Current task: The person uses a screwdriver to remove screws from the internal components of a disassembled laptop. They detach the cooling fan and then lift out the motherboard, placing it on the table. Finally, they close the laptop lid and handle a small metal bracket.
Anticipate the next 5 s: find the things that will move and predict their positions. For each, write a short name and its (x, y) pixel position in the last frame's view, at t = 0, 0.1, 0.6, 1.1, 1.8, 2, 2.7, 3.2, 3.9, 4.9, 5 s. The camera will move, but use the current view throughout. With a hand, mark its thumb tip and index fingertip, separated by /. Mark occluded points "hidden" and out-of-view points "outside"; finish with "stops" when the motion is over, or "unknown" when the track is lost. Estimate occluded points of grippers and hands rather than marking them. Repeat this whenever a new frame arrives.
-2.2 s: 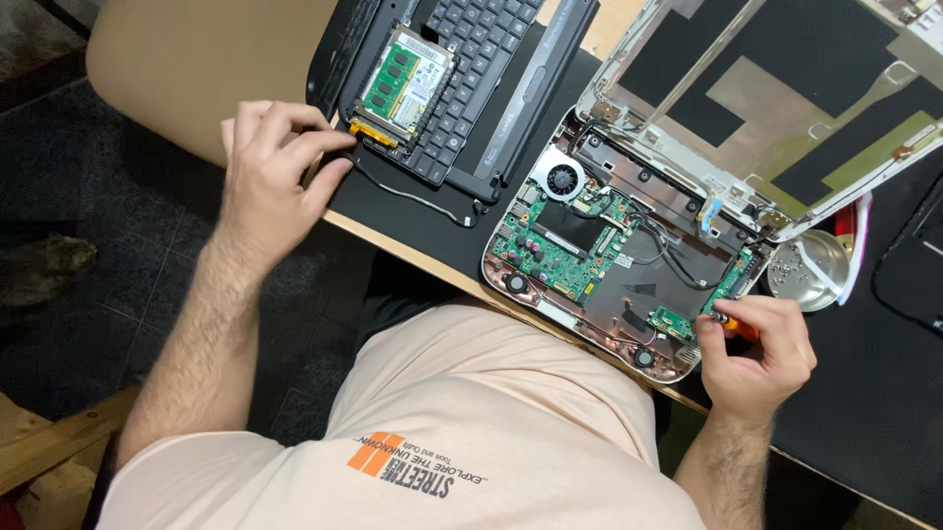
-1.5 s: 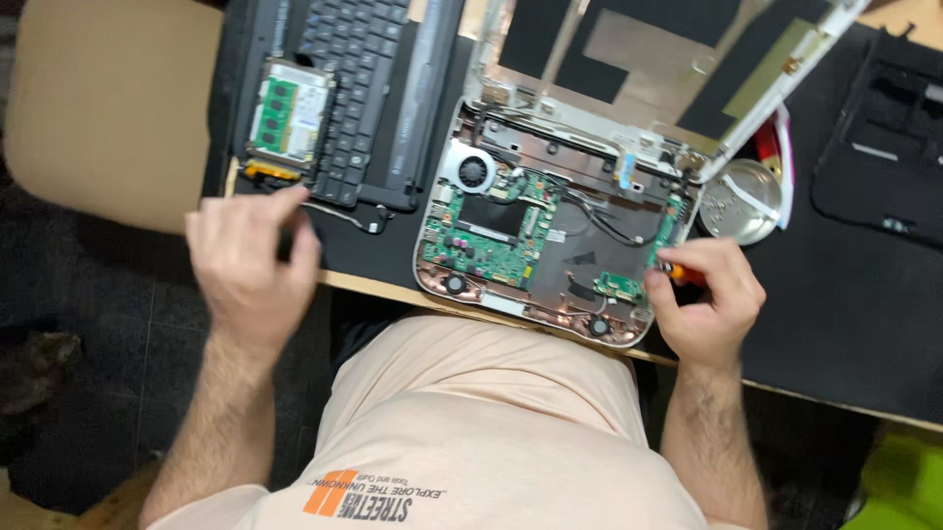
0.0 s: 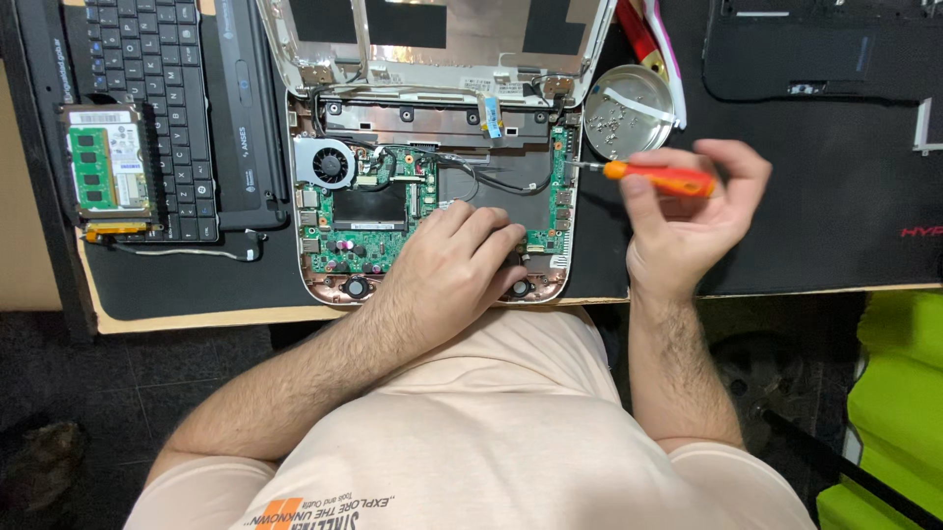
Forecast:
orange-handled screwdriver: (656, 178) (668, 174) (557, 243) (540, 259) (551, 256) (546, 253) (547, 254) (552, 251) (551, 236) (557, 239) (555, 249)
left hand: (517, 262)/(519, 230) (517, 258)/(515, 228) (503, 247)/(506, 229) stops
right hand: (621, 169)/(704, 141) (662, 167)/(720, 147) (533, 248)/(579, 236) (548, 277)/(564, 259) (553, 273)/(553, 247) (564, 253)/(529, 233) (571, 241)/(528, 241) (539, 263)/(547, 228) (585, 236)/(543, 195) (595, 241)/(553, 203) (593, 252)/(548, 219)

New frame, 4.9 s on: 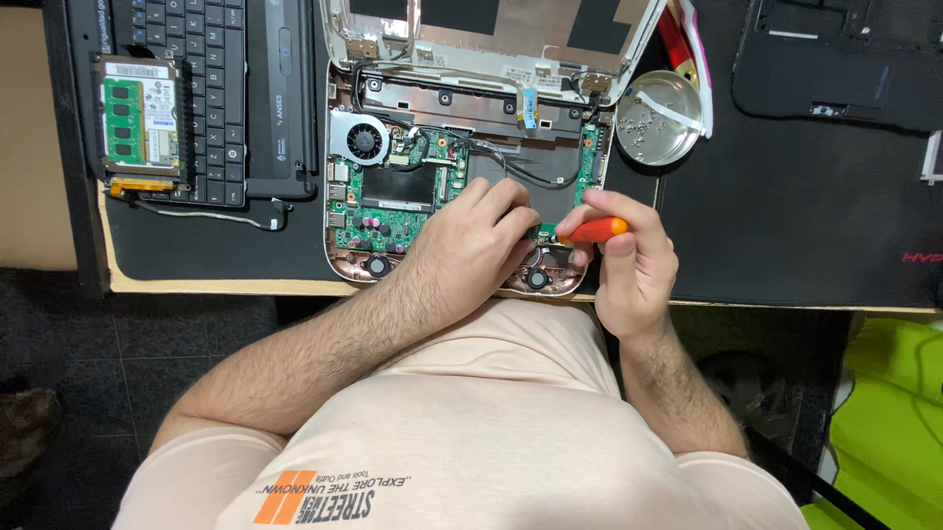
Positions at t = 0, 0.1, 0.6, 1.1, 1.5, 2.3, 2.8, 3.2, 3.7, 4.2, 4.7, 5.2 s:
orange-handled screwdriver: (589, 231) (587, 240) (589, 247) (609, 226) (688, 180) (795, 169) (787, 175) (690, 191) (713, 226) (704, 209) (598, 176) (663, 183)
L-shaped green circuit board: (589, 177) (589, 177) (589, 177) (589, 177) (589, 177) (589, 177) (589, 177) (603, 202) (624, 242) (594, 220) (448, 231) (218, 207)
left hand: (527, 238)/(527, 223) (527, 238)/(527, 223) (528, 239)/(527, 224) (527, 238)/(527, 223) (528, 239)/(527, 222) (538, 246)/(535, 222) (533, 254)/(534, 229) (532, 252)/(541, 224) (518, 234)/(537, 243) (518, 256)/(522, 229) (437, 271)/(433, 252) (267, 267)/(242, 239)
right hand: (630, 235)/(586, 196) (628, 245)/(581, 211) (616, 253)/(577, 211) (646, 232)/(614, 190) (745, 188)/(718, 148) (773, 157)/(768, 153) (761, 166)/(746, 171) (603, 212)/(661, 197) (598, 247)/(666, 234) (597, 232)/(668, 224) (510, 224)/(570, 198) (592, 174)/(634, 200)

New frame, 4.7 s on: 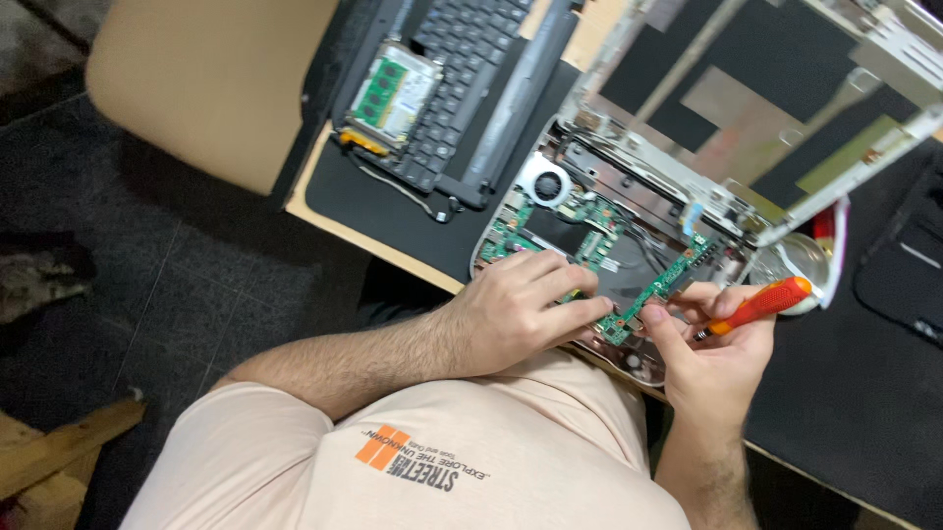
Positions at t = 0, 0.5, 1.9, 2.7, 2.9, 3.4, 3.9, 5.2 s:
orange-handled screwdriver: (756, 308) (805, 340) (774, 348) (767, 345) (770, 349) (804, 354) (785, 340) (799, 337)
L-shaped green circuit board: (648, 294) (490, 197) (444, 142) (447, 144) (452, 141) (446, 151) stops
left hand: (600, 320)/(605, 303) (456, 249)/(450, 220) (400, 180)/(423, 183) (429, 190)/(424, 180) (442, 200)/(431, 179) (562, 250)/(569, 228) (559, 276)/(565, 262) (607, 307)/(594, 230)
right hand: (651, 310)/(719, 314) (734, 303)/(770, 342) (722, 309)/(749, 343) (716, 307)/(739, 348) (723, 315)/(743, 347) (788, 355)/(767, 339) (775, 343)/(743, 330) (788, 342)/(749, 330)

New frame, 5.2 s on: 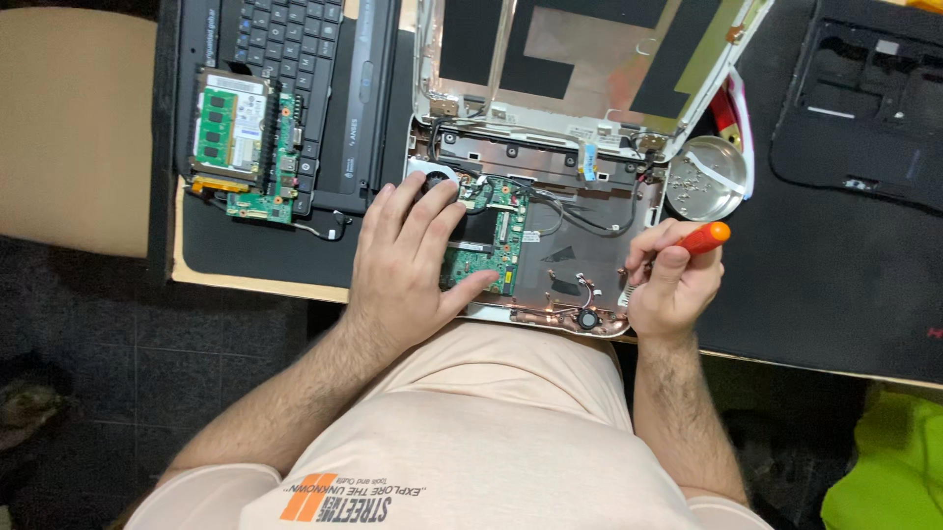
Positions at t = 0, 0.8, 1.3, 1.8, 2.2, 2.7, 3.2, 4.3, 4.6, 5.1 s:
orange-handled screwdriver: (695, 241) (505, 163) (431, 121) (428, 128) (413, 136) (419, 131) (419, 133) (429, 143) (430, 144) (420, 139)
left hand: (502, 278)/(462, 204) (493, 277)/(453, 205) (491, 272)/(448, 203) (488, 268)/(452, 202) stops
right hand: (683, 251)/(653, 248) (464, 184)/(463, 126) (421, 135)/(426, 94) (417, 141)/(419, 105) (404, 145)/(379, 110) (426, 129)/(415, 101) (417, 128)/(412, 108) (419, 143)/(422, 118) (429, 138)/(419, 116) (435, 119)/(407, 129)

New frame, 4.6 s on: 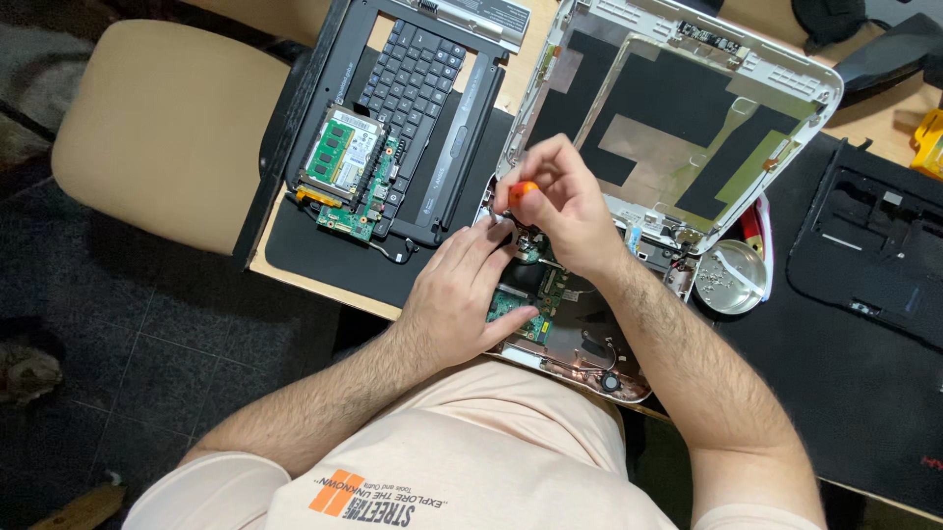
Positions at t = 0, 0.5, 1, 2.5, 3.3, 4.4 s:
orange-handled screwdriver: (519, 196) (511, 191) (524, 183) (828, 257) (725, 257) (499, 239)
left hand: (538, 308)/(516, 246) (537, 307)/(516, 245) (538, 307)/(515, 246) (522, 300)/(509, 271) (494, 291)/(480, 281) (511, 326)/(484, 260)
right hand: (523, 190)/(513, 173) (529, 177)/(501, 181) (518, 188)/(513, 149) (791, 251)/(791, 255) (677, 266)/(712, 234) (479, 247)/(483, 225)

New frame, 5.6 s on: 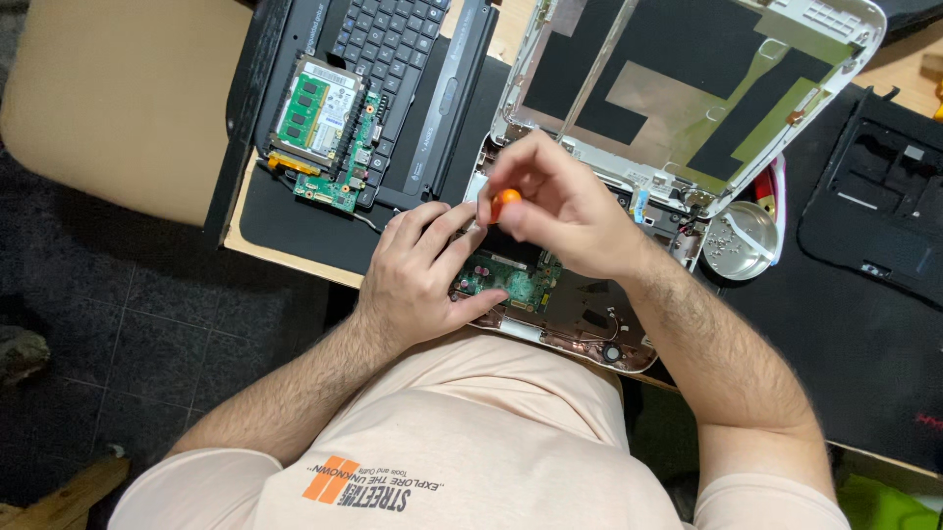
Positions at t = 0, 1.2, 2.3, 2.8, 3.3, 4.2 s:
orange-handled screwdriver: (502, 203) (499, 206) (526, 170) (608, 225) (570, 211) hidden
left hand: (511, 294)/(481, 231) (510, 295)/(483, 231) (509, 296)/(487, 227) (524, 208)/(532, 190) (517, 207)/(517, 198) (519, 200)/(521, 203)
right hand: (495, 215)/(480, 181) (495, 204)/(478, 194) (516, 175)/(496, 170) (602, 233)/(597, 210) (584, 214)/(564, 204) (567, 212)/(561, 209)

